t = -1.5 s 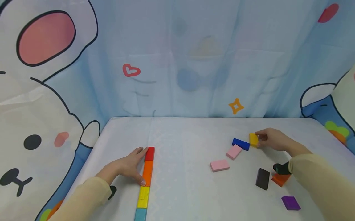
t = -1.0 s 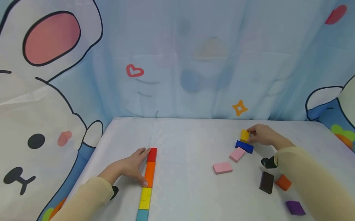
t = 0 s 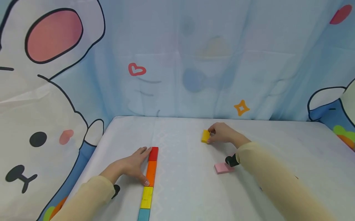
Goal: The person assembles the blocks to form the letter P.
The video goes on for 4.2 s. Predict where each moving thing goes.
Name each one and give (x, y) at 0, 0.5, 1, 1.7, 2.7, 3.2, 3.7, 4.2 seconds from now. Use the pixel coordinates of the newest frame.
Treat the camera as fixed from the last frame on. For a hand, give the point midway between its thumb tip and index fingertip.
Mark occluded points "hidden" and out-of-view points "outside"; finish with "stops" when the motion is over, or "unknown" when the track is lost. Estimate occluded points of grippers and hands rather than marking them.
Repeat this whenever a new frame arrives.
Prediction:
yellow block: (206, 136) (187, 138) (172, 138) (160, 140) (155, 141) stops
right hand: (217, 135) (198, 137) (184, 136) (171, 138) (167, 139) stops

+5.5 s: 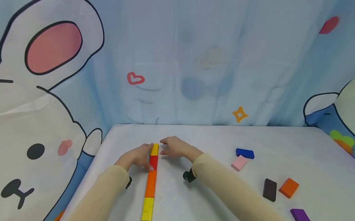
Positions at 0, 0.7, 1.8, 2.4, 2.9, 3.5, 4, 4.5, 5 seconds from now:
dark blue block: (245, 153) (245, 153) (244, 153) (229, 149) (212, 150) (191, 149) (179, 148) (169, 148) (166, 147)
right hand: (171, 147) (228, 140) (260, 153) (244, 149) (226, 147) (207, 147) (194, 146) (185, 144) (181, 144)

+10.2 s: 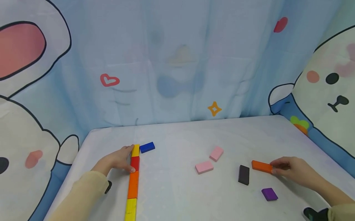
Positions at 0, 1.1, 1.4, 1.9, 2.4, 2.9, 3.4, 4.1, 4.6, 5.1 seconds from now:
orange block: (262, 167) (237, 147) (225, 144) (208, 144) (195, 145) (182, 148) (172, 149) (165, 146) (163, 145) (162, 145)
right hand: (277, 166) (250, 146) (239, 144) (221, 142) (209, 143) (196, 145) (187, 146) (180, 144) (178, 143) (177, 143)

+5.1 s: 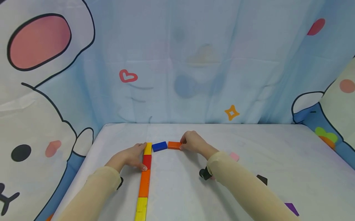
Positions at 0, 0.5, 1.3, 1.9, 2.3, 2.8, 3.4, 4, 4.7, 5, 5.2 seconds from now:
dark brown block: (263, 180) (263, 180) (263, 180) (263, 180) (263, 180) (263, 180) (263, 180) (269, 192) (270, 191) (267, 182) (264, 175)

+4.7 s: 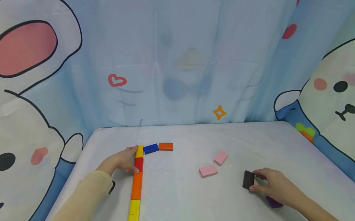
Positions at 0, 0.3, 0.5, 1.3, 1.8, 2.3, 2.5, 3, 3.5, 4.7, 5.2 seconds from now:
dark brown block: (248, 180) (246, 173) (244, 167) (234, 149) (225, 143) (217, 142) (211, 143) (198, 147) (188, 150) (178, 151) (177, 150)
right hand: (258, 179) (256, 171) (253, 166) (245, 148) (236, 142) (227, 141) (221, 142) (209, 145) (200, 148) (190, 149) (189, 149)

